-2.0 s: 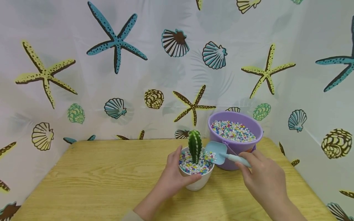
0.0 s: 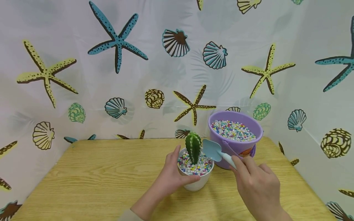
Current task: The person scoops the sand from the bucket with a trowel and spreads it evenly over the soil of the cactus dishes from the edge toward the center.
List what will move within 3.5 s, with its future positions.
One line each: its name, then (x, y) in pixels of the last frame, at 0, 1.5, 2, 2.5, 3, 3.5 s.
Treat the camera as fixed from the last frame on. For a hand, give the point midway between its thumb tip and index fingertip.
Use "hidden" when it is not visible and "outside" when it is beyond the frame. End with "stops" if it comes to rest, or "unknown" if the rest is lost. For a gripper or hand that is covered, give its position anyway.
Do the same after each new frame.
light blue plastic trowel: (220, 153) (240, 133) (248, 129) stops
right hand: (218, 155) (238, 137) (243, 130) stops

